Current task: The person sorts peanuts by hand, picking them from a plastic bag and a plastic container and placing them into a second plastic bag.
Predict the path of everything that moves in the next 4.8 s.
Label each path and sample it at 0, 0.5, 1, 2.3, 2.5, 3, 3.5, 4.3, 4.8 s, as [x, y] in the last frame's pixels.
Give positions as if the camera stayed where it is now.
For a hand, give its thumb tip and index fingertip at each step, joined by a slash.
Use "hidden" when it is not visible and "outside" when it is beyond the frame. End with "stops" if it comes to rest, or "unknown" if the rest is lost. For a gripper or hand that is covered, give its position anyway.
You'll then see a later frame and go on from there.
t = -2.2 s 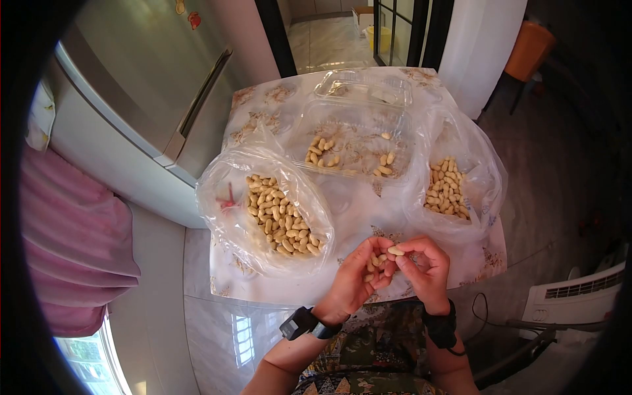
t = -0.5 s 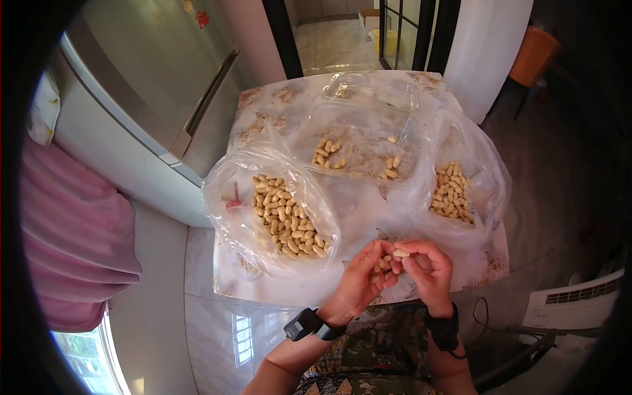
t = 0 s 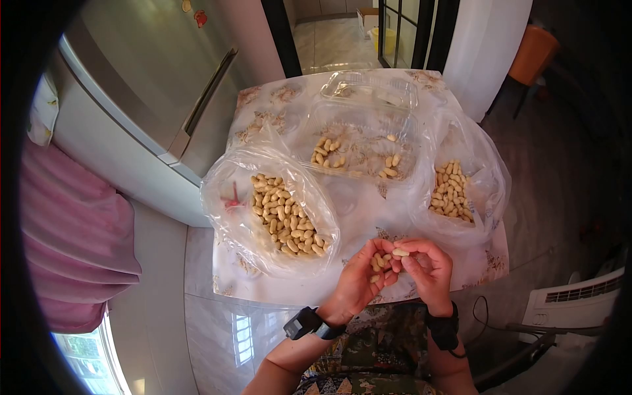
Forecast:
peanut in shell: [401, 253] [361, 266] hidden hidden hidden hidden hidden hidden hidden
small peanut in shell: hidden hidden hidden [373, 262] [378, 263] [461, 214] hidden hidden hidden
peanut in shell: hidden hidden hidden [378, 248] [378, 249] [378, 249] [381, 253] [398, 245] [394, 252]
left hand: [365, 240]/[391, 248] [356, 239]/[387, 244] [357, 245]/[386, 243] [349, 236]/[391, 232] [352, 236]/[394, 232] [350, 235]/[393, 231] [349, 237]/[391, 230] [360, 242]/[393, 232] [366, 243]/[395, 234]
right hand: [405, 258]/[403, 247] [366, 271]/[368, 262] [321, 245]/[319, 223] [380, 267]/[387, 259] [383, 269]/[389, 264] [457, 225]/[466, 222] [386, 258]/[384, 245] [401, 251]/[402, 240] [396, 258]/[396, 248]

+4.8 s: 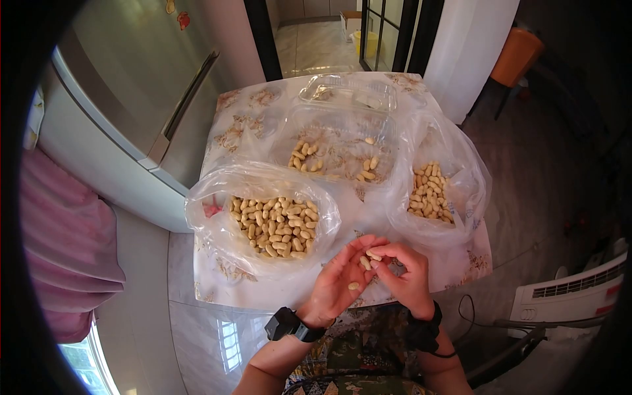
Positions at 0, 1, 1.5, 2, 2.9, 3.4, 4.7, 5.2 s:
peanut in shell: [373, 255] [392, 249] [379, 261] [380, 262] [387, 250] [381, 255] [377, 261] [352, 267]
left hand: [345, 247]/[374, 237] [352, 252]/[373, 244] [372, 262]/[380, 256] [372, 261]/[376, 261] [364, 256]/[371, 256] [371, 259]/[378, 253] [335, 243]/[364, 251] [333, 241]/[364, 251]
right hand: [376, 261]/[375, 251] [390, 255]/[394, 240] [382, 263]/[382, 253] unknown

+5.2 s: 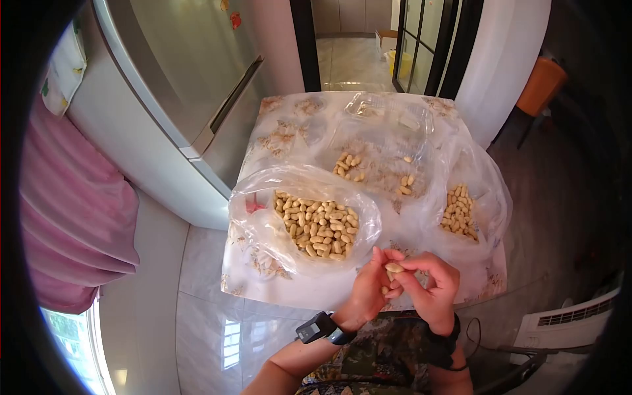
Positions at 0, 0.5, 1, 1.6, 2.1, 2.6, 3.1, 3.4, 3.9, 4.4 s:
peanut in shell: [394, 268] [363, 241] hidden hidden hidden hidden hidden hidden hidden hidden
short peanut in shell: hidden hidden [389, 283] [398, 281] [409, 277] [415, 273] [413, 278] hidden hidden hidden
left hand: [373, 246]/[399, 257] [382, 251]/[397, 256] [367, 248]/[395, 255] [380, 253]/[401, 256] [394, 261]/[408, 253] [375, 248]/[408, 244] [375, 248]/[408, 245] [377, 247]/[410, 245] [375, 248]/[409, 245] [380, 252]/[409, 244]
right hand: [399, 271]/[406, 262] [363, 250]/[371, 240] [404, 279]/[408, 274] [398, 285]/[402, 277] [408, 282]/[410, 273] [418, 277]/[417, 266] [414, 281]/[416, 271] [442, 272]/[445, 266] [474, 240]/[482, 231] [401, 276]/[406, 267]

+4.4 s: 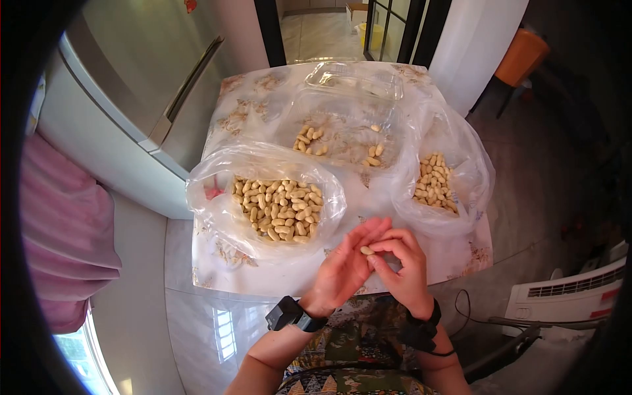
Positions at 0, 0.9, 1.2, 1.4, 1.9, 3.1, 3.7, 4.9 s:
long peanut in shell: [367, 251] [383, 251] [385, 252] stops
left hand: [344, 233]/[378, 221] [375, 247]/[379, 249] [377, 249]/[380, 250] [380, 252]/[384, 247] [383, 255]/[383, 243] [380, 252]/[379, 246] stops
right hand: [372, 257]/[377, 247] [386, 259]/[392, 249] [387, 258]/[392, 248] [388, 258]/[392, 247] [389, 260]/[392, 248] [385, 263]/[391, 252] unknown

